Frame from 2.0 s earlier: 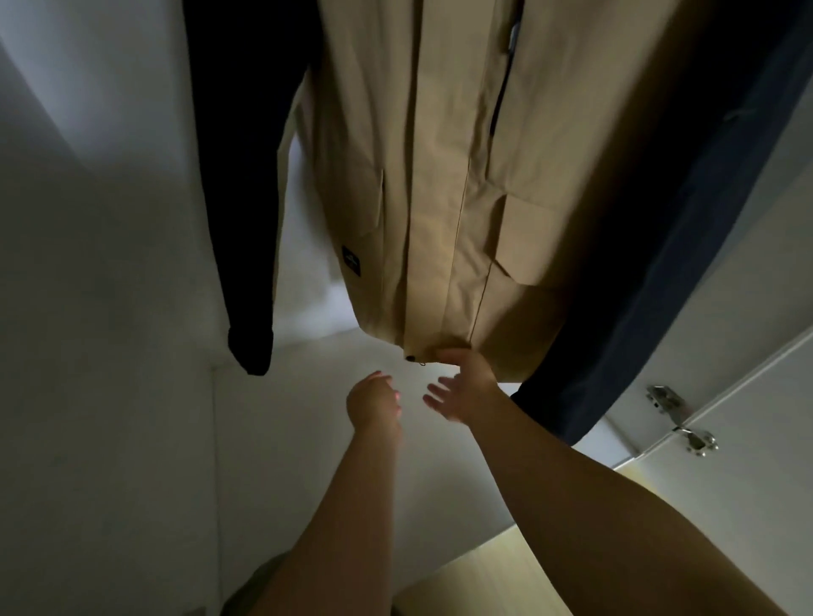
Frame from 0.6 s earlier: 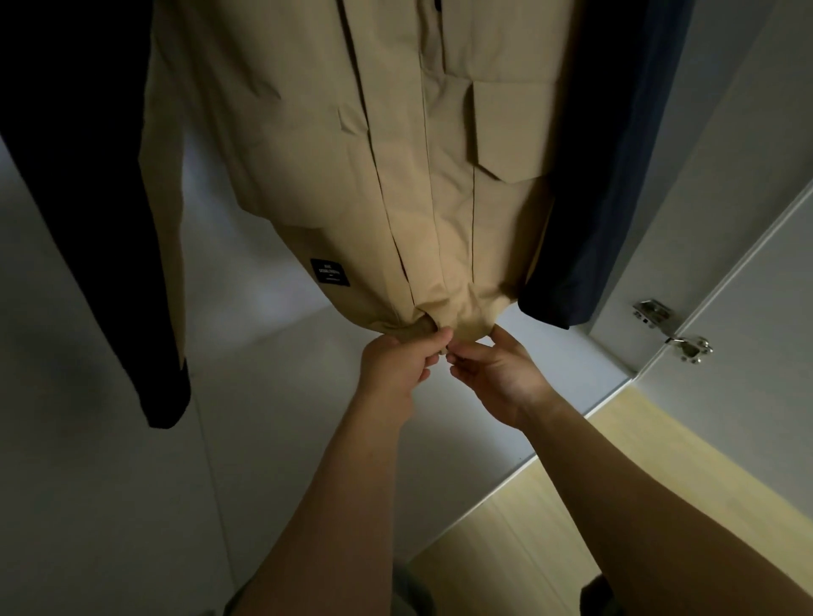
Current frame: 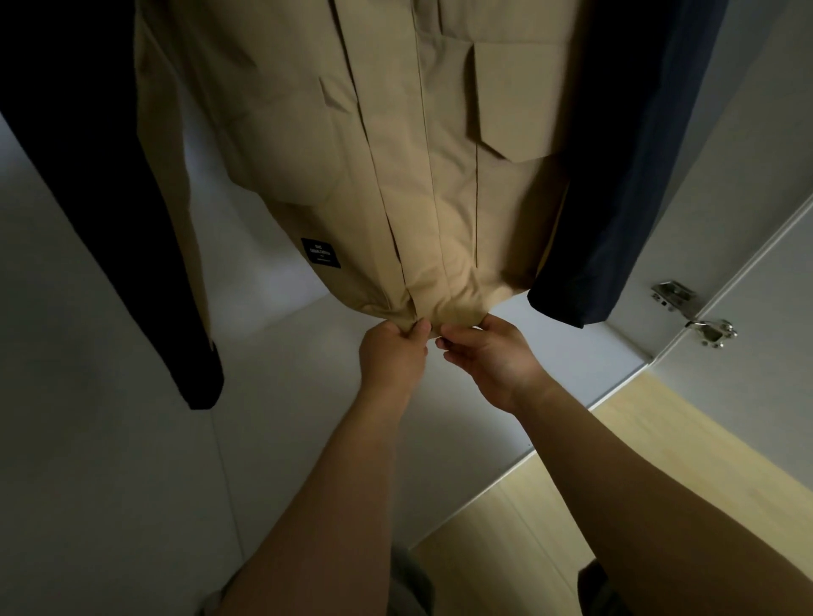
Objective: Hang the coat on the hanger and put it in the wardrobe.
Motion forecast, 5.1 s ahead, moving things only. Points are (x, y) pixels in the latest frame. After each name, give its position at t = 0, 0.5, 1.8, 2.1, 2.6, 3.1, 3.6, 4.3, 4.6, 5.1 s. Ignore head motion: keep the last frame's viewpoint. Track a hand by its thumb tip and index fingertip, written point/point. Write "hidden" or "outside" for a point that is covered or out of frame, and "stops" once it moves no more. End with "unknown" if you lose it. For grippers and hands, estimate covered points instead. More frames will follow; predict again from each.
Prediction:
tan and black coat: (387, 102) (382, 109) outside outside outside outside outside outside outside outside

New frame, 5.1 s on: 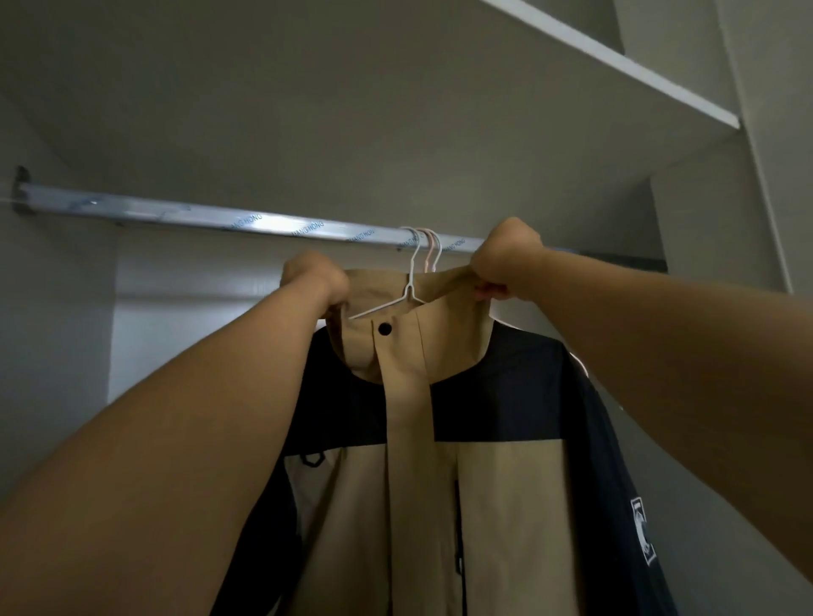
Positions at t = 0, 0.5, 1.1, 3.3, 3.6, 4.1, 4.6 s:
tan and black coat: (419, 489) (417, 484) (418, 486) outside outside stops
pink wire hanger: (429, 254) (429, 254) (429, 254) (429, 254) (429, 254) (439, 344) (374, 354)
left hand: (328, 292)/(333, 293) (327, 288)/(341, 281) (342, 288)/(354, 276) (41, 279)/(47, 260) (285, 288)/(283, 298) (429, 317)/(429, 319) (384, 339)/(395, 341)
right hand: (476, 274)/(482, 274) (486, 264)/(478, 265) (486, 323)/(510, 354) outside/(3, 495) (219, 413)/(223, 422) (373, 487)/(380, 443) (404, 521)/(404, 489)

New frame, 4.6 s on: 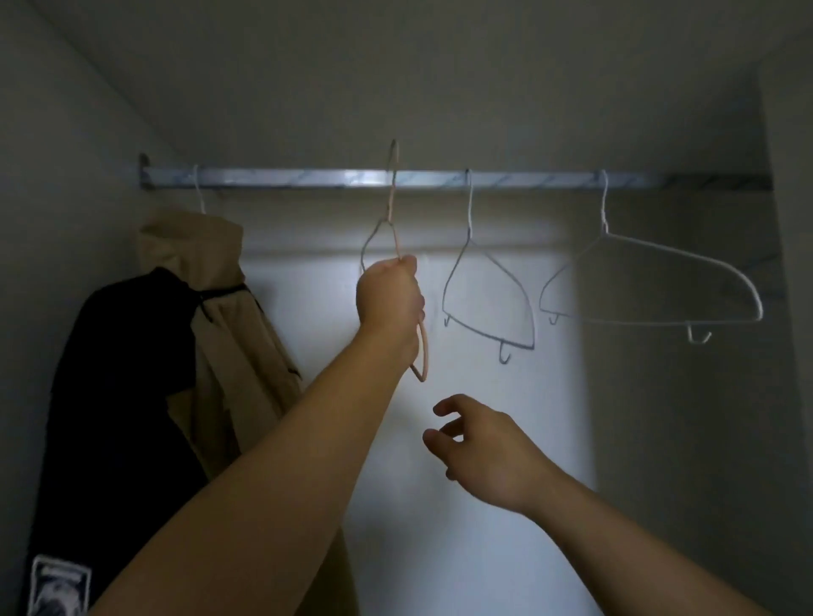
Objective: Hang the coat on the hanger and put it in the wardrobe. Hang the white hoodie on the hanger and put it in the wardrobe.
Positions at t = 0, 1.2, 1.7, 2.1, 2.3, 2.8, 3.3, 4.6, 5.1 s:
pink wire hanger: (394, 286) outside hidden hidden hidden hidden hidden hidden hidden
left hand: (408, 274)/(417, 275) outside unknown
right hand: (422, 427)/(430, 406) outside unknown

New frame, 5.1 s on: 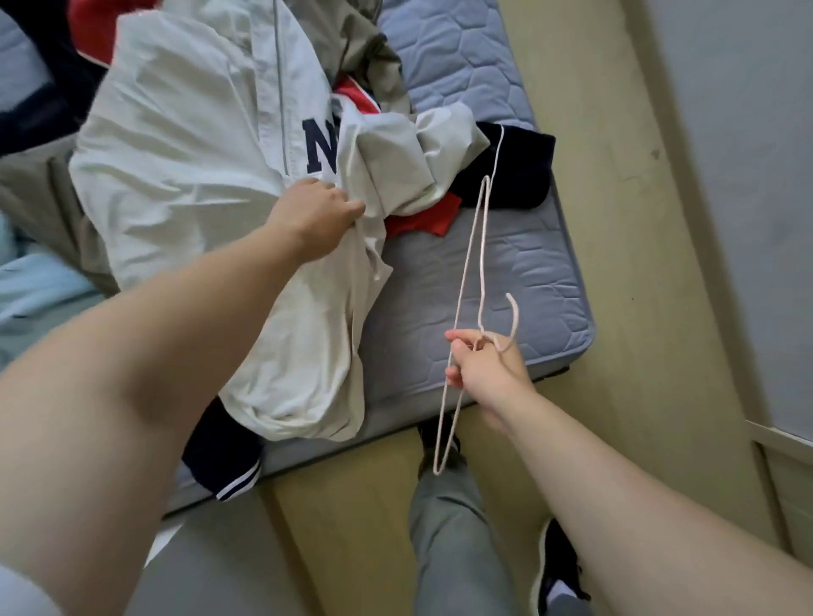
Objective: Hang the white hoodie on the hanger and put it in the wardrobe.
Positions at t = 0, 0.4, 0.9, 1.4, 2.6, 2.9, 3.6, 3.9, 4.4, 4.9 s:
pink wire hanger: (467, 330) (601, 433) hidden hidden hidden hidden hidden hidden hidden hidden
white hoodie with dark lettering: (260, 203) (274, 315) hidden hidden hidden hidden (782, 554) hidden hidden hidden
left hand: (345, 213)/(343, 213) (271, 96)/(299, 80) unknown
right hand: (457, 340)/(443, 336) (536, 407)/(550, 410) unknown

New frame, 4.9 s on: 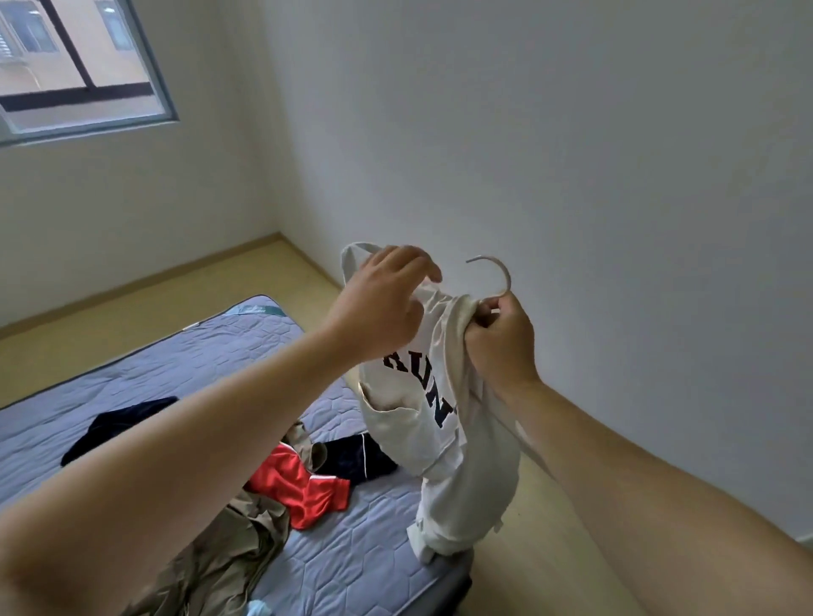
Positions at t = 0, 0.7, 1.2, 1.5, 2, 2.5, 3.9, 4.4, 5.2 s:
pink wire hanger: (476, 356) (593, 309) (622, 294) (661, 297) (709, 290) outside hidden hidden hidden
white hoodie with dark lettering: (438, 413) (513, 391) (595, 382) (620, 370) (677, 376) outside hidden hidden hidden
left hand: (412, 297)/(436, 282) (601, 235)/(533, 249) (635, 241)/(578, 234) (682, 251)/(616, 242) (741, 253)/(649, 266) outside unknown
right hand: (470, 315)/(474, 313) (562, 357)/(537, 340) (635, 395)/(618, 364) (696, 409)/(693, 402) outside outside unknown

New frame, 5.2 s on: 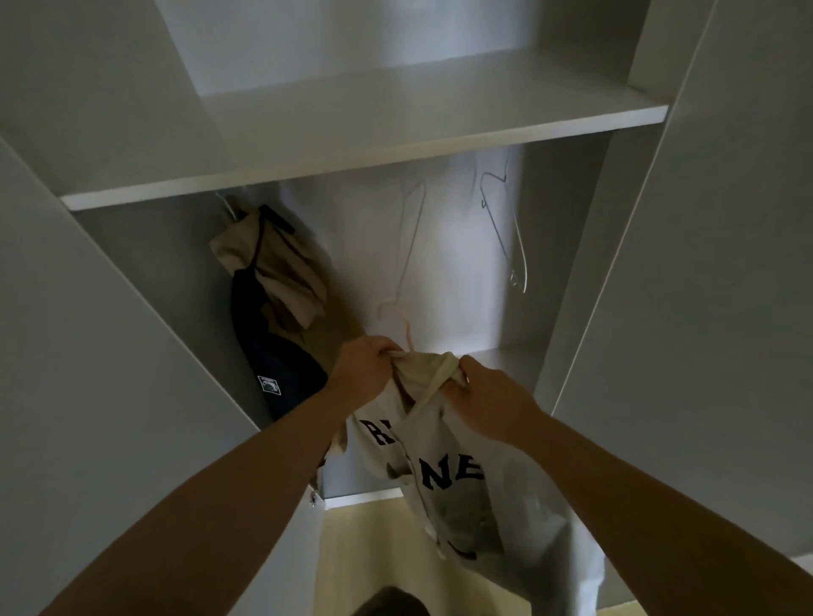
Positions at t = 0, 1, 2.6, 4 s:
pink wire hanger: (412, 356) (384, 327) (472, 284) (387, 189)
white hoodie with dark lettering: (464, 470) (370, 384) (467, 336) (384, 284)
white wire hanger: (412, 235) (423, 230) (489, 223) (414, 199)
white wire hanger: (504, 229) (504, 229) (510, 222) (418, 198)
left hand: (379, 353)/(397, 355) (430, 236)/(422, 209) (493, 189)/(502, 188) (374, 200)/(378, 201)
right hand: (440, 374)/(457, 388) (401, 337)/(408, 362) (490, 295)/(500, 314) (398, 194)/(399, 211)

